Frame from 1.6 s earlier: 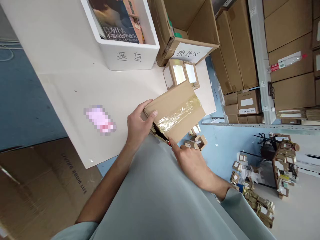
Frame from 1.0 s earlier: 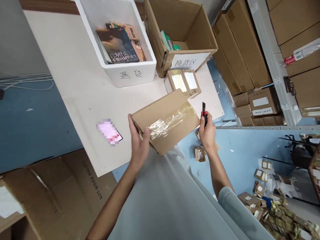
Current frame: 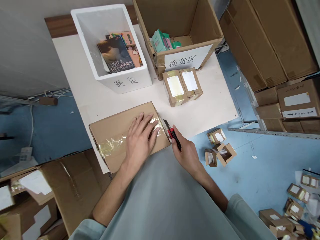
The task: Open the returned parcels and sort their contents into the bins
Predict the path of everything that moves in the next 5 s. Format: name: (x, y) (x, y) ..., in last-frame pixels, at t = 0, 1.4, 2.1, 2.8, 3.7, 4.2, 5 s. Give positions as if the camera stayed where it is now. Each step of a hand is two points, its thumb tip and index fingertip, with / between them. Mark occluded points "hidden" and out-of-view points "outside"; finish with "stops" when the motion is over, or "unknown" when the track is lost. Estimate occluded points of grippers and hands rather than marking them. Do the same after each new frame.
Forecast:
long taped cardboard box: (129, 135) (120, 138) (116, 145) (156, 130) (144, 139) (141, 141) (150, 137)
red and black utility knife: (173, 135) (170, 145) (167, 131) (199, 125) (137, 145) (135, 146) (182, 129)
left hand: (158, 129)/(159, 122) (152, 134)/(154, 122) (105, 161)/(100, 143) (123, 146)/(123, 135) (127, 151)/(127, 139) (125, 151)/(126, 140) (126, 149)/(126, 139)
right hand: (173, 140)/(170, 126) (176, 154)/(174, 138) (163, 125)/(164, 129) (196, 123)/(197, 124) (142, 147)/(137, 140) (142, 148)/(137, 143) (193, 131)/(185, 127)

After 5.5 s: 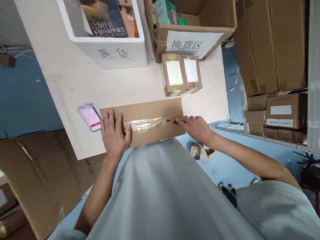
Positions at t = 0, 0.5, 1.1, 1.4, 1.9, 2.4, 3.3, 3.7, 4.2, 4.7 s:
long taped cardboard box: (142, 123) (145, 120) (140, 123) (133, 124) (122, 125) (139, 123) (109, 127) (110, 127) (113, 128) (123, 125)
red and black utility knife: (175, 121) (190, 117) (183, 117) (180, 116) (178, 116) (172, 108) (100, 152) (91, 147) (103, 161) (180, 121)
left hand: (133, 126)/(124, 111) (136, 122)/(125, 109) (122, 125)/(110, 111) (113, 128)/(102, 113) (84, 133)/(77, 117) (123, 130)/(122, 123) (80, 118)/(92, 104) (83, 120)/(92, 106) (80, 118)/(88, 104) (83, 126)/(67, 102)
right hand: (191, 125)/(178, 120) (204, 119)/(192, 115) (183, 117)/(179, 117) (179, 116)/(177, 118) (175, 112)/(175, 114) (166, 112)/(169, 112) (97, 161)/(100, 137) (94, 162)/(92, 133) (108, 182)/(106, 156) (177, 124)/(180, 123)

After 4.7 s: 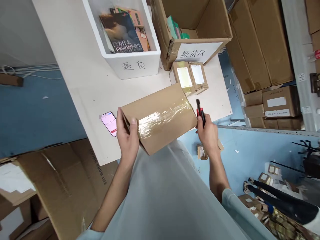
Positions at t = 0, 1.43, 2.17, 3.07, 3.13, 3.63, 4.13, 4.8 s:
long taped cardboard box: (158, 119) (163, 115) (165, 118) (172, 112) (174, 112) (158, 119) (143, 127) (156, 117)
red and black utility knife: (201, 113) hidden (220, 116) (221, 110) (222, 110) (203, 108) (192, 110) (192, 110)
left hand: (134, 120)/(119, 102) (189, 112)/(191, 109) (191, 114)/(191, 113) (191, 111)/(190, 111) (191, 110)/(190, 109) (148, 119)/(135, 104) (111, 129)/(93, 116) (117, 122)/(108, 114)
right hand: (200, 116)/(200, 116) (195, 119)/(192, 103) (198, 126)/(193, 112) (202, 129)/(194, 113) (204, 128)/(197, 112) (198, 115)/(200, 107) unknown

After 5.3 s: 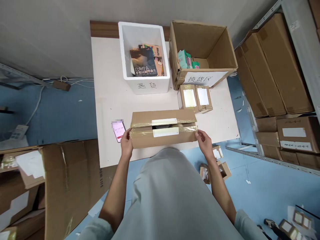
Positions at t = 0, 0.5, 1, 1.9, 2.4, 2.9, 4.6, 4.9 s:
long taped cardboard box: (163, 129) (155, 128) (157, 141) (154, 129) stops
white foam wrapping sheet: hidden hidden hidden (168, 125) (168, 125) (168, 125) (159, 128) (155, 129)
left hand: (134, 131)/(134, 128) (116, 142)/(124, 148) (137, 159)/(122, 140) (156, 149)/(161, 133) (128, 147)/(122, 136) (129, 141)/(123, 131) (141, 125)/(143, 109) (141, 126)/(143, 111)
right hand: (196, 133)/(195, 131) (196, 129)/(186, 135) (181, 131)/(180, 125) (162, 123)/(160, 114) (181, 133)/(187, 121) (184, 129)/(185, 122) (159, 133)/(160, 124) (155, 133)/(153, 130)

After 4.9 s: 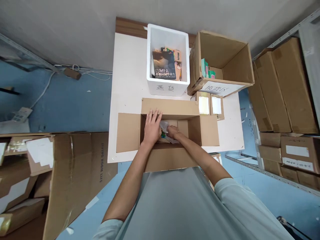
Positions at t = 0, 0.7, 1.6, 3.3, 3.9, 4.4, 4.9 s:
long taped cardboard box: (170, 133) (159, 134) (159, 134) (157, 108) stops
small yellow and green book: (164, 134) (206, 143) (219, 136) (213, 140) stops
white foam wrapping sheet: (167, 131) (226, 151) (226, 142) (228, 157) (224, 140) (218, 140) (214, 139)
left hand: (158, 127)/(162, 112) (212, 153)/(208, 138) (227, 138)/(225, 131) (121, 119)/(114, 115) (200, 132)/(196, 126) (220, 142)/(220, 139) (210, 145)/(206, 140)
right hand: (166, 135)/(165, 131) (224, 153)/(226, 151) (222, 143)/(221, 141) unknown

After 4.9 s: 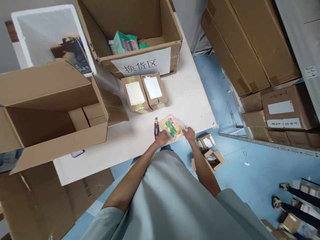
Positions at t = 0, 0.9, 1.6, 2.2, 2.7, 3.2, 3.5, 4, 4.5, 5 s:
small yellow and green book: (171, 128) (170, 129) (170, 129) (164, 124) (168, 125) (168, 125) (170, 123) (154, 106) (154, 104) (143, 119)
white foam wrapping sheet: (181, 126) (159, 117) (37, 103) (65, 116) stops
left hand: (170, 137)/(168, 131) (143, 133)/(150, 126) (17, 131)/(15, 119) (98, 144)/(105, 134) (166, 134)/(163, 130) unknown
right hand: (183, 129)/(185, 129) (153, 132)/(162, 112) (50, 125)/(30, 115) (141, 123)/(140, 118) (169, 137)/(167, 135) (172, 135)/(169, 136) (173, 129)/(176, 124) (162, 118)/(166, 102) (135, 121)/(138, 117) (111, 131)/(117, 122)

